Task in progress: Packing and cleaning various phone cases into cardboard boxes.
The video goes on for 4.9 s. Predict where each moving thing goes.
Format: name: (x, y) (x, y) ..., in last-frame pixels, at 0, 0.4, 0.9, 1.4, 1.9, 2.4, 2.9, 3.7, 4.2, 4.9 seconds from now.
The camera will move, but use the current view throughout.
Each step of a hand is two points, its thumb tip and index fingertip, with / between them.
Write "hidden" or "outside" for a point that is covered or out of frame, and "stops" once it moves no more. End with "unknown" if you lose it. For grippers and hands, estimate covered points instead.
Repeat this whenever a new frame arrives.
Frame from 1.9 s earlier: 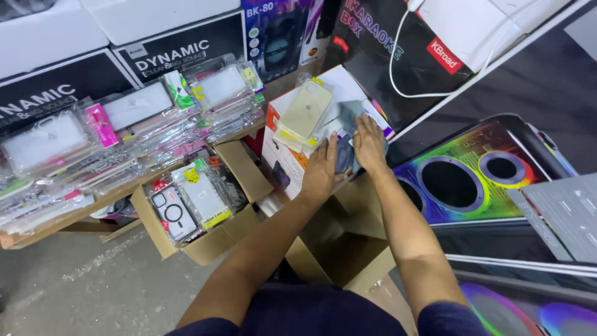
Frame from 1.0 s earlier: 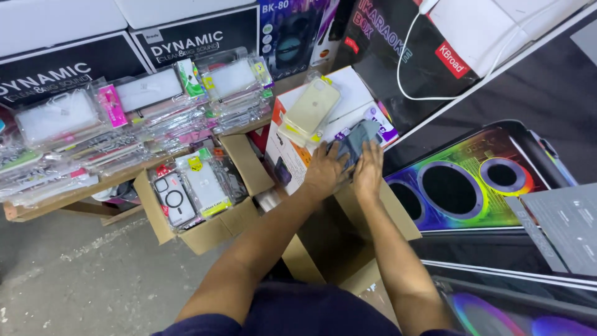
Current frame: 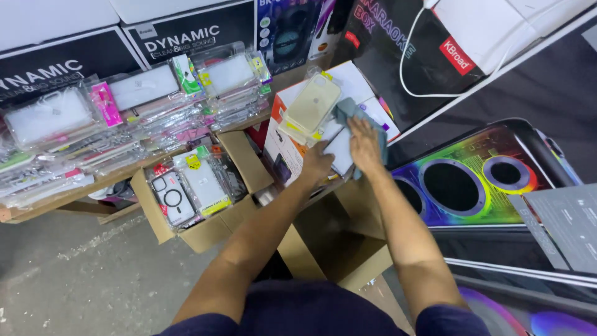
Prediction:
grey-blue cleaning cloth: (360, 119) (380, 107) (370, 124) stops
dark-rimmed phone case in purple-header packet: (343, 149) (357, 148) (322, 145) (254, 176) (219, 174) (217, 166) (217, 169) (218, 175) (217, 171) (219, 170)
left hand: (332, 157)/(328, 147) (338, 161)/(336, 148) (294, 178)/(289, 160) (240, 177)/(234, 168) (203, 179)/(199, 174) (200, 166)/(195, 158) (189, 151)/(185, 145) (201, 165)/(192, 155) (205, 158)/(200, 153) (240, 127)/(237, 116)
right hand: (355, 141)/(347, 123) (389, 123)/(383, 118) (338, 132)/(339, 126) (257, 162)/(256, 151) (218, 172)/(225, 160) (215, 167)/(221, 165) (218, 172)/(224, 166) (214, 186)/(221, 179) (212, 178)/(217, 176) (277, 139)/(272, 138)

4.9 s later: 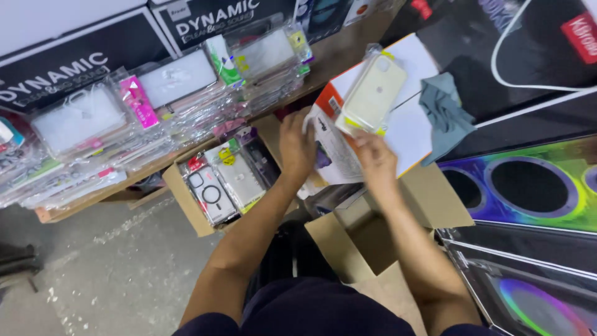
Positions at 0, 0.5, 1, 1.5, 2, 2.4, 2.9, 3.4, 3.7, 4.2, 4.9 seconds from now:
grey-blue cleaning cloth: (445, 114) (434, 104) (491, 98) (436, 99) (427, 102) (430, 128) (431, 122) (475, 119) (402, 138) (432, 99) (435, 98)
cream phone case with Apple logo in clear packet: (374, 91) (385, 86) (434, 142) (425, 145) (422, 145) (430, 134) (416, 140) (440, 127) (419, 138) (414, 146) (317, 151)
left hand: (314, 124)/(310, 111) (385, 124)/(374, 80) (428, 166)/(432, 116) (421, 176)/(421, 127) (417, 174)/(424, 137) (414, 172)/(416, 140) (412, 168)/(412, 139) (415, 152)/(415, 132) (389, 140)/(388, 131) (391, 149)/(390, 137) (340, 206)/(327, 187)
right hand: (361, 142)/(355, 139) (443, 123)/(439, 116) (503, 108)/(518, 89) (434, 123)/(436, 108) (429, 122)/(428, 105) (428, 154)/(431, 136) (429, 146)/(429, 127) (479, 136)/(478, 126) (412, 161)/(408, 145) (445, 114)/(442, 103) (329, 156)/(331, 147)

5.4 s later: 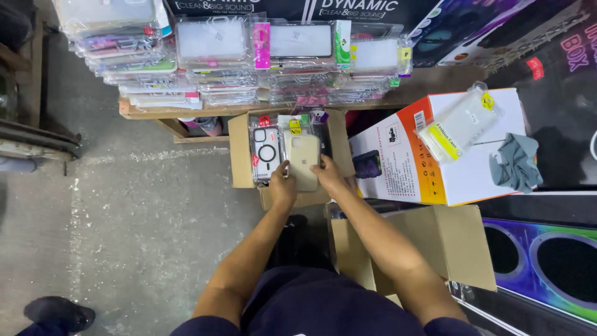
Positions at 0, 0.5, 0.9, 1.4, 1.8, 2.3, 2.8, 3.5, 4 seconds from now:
grey-blue cleaning cloth: (516, 162) (516, 162) (522, 147) (518, 170) (461, 155) (468, 151) (512, 168) (468, 164) (509, 142)
cream phone case with Apple logo in clear packet: (304, 162) (297, 144) (301, 144) stops
clear phone case in yellow-label packet: (461, 125) (461, 125) (465, 117) (490, 130) (499, 167) (501, 172) (488, 174) (489, 164) (474, 169)
left hand: (291, 178)/(289, 163) (298, 164)/(293, 148) (461, 156)/(459, 112) (473, 167)/(501, 121) (466, 200)/(500, 161) (467, 203)/(498, 162) (469, 203)/(481, 184) (461, 167)/(455, 156) (462, 172)/(459, 156)
right hand: (310, 167)/(318, 156) (317, 164)/(319, 149) (511, 148)/(519, 135) (535, 183)/(537, 173) (472, 190)/(468, 174) (476, 181)/(476, 164) (515, 185)/(519, 179) (489, 191)/(493, 173) (513, 157)/(516, 147)

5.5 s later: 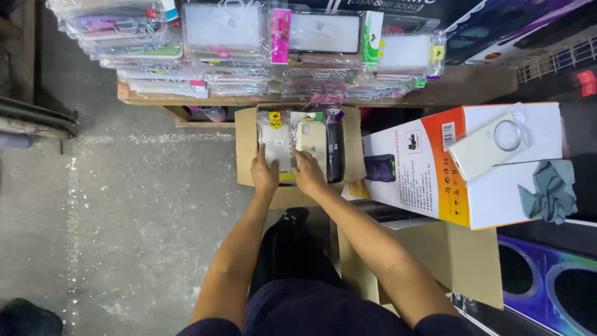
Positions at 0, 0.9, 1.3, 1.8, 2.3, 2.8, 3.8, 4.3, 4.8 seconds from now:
grey-blue cleaning cloth: (550, 190) (550, 190) (558, 168) (502, 155) (521, 131) (550, 180) (543, 156) (553, 175) (553, 175)
cream phone case with round camera ring in clear packet: (489, 146) (489, 146) (501, 131) (527, 155) (510, 155) (511, 162) (487, 162) (540, 151) (368, 157)
left hand: (278, 161)/(264, 143) (316, 149)/(315, 123) (482, 171)/(499, 124) (485, 185)/(535, 142) (489, 187)/(522, 151) (488, 186)/(501, 167) (477, 156)/(466, 151) (502, 178)/(525, 161) (360, 179)/(350, 154)
right hand: (296, 170)/(294, 149) (386, 166)/(385, 155) (538, 175)/(562, 166) (493, 178)/(488, 165) (512, 155)/(518, 137) (537, 200)/(543, 186) (533, 171)/(541, 157) (575, 175)/(554, 158) (373, 167)/(378, 156)

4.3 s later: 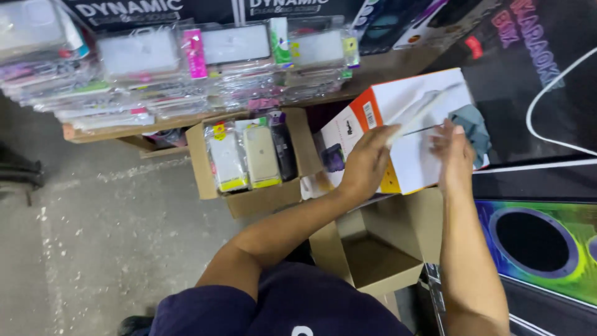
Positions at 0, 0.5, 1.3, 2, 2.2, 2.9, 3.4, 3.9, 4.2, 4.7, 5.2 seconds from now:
cream phone case with round camera ring in clear packet: (417, 114) (300, 156) (228, 162) stops
left hand: (389, 144)/(398, 125) (293, 175)/(280, 156) (243, 184)/(233, 167) (257, 180)/(249, 160) (277, 177)/(273, 156) (399, 172)/(409, 150) (395, 167)/(399, 148) (393, 159)/(396, 153) (390, 165)/(395, 150) (390, 166)/(396, 151) (394, 160)/(394, 153)
right hand: (460, 128)/(447, 118) (304, 162)/(307, 152) (249, 180)/(248, 164) (315, 202)/(313, 191) (384, 186)/(378, 180) (415, 162)/(418, 149) (409, 165)/(413, 153) stops

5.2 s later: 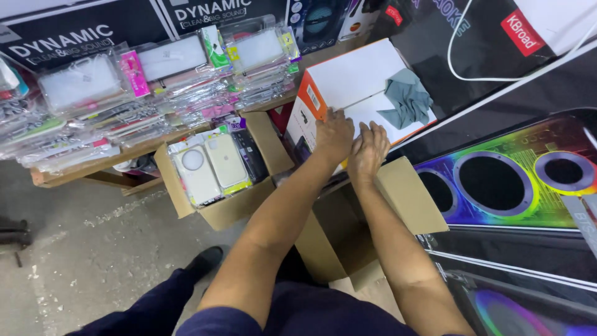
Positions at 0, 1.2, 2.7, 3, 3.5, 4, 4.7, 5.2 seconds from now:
stack of packaged phone cases with green-header packet on top: (179, 57) (179, 57) (179, 57) (179, 57) (177, 55) (173, 56) (306, 42) (360, 73)
left hand: (346, 135)/(346, 128) (350, 134)/(346, 121) (182, 94)/(177, 61) (167, 81)/(169, 58) (178, 104)/(163, 65) (164, 92)/(155, 63) (176, 97)/(159, 68) (311, 92)/(306, 63)
right hand: (360, 137)/(359, 125) (363, 142)/(361, 130) (231, 106)/(234, 98) (212, 81)/(225, 85) (197, 55)/(213, 72) (190, 54)/(210, 62) (338, 42)/(343, 57) (389, 73)/(393, 94)

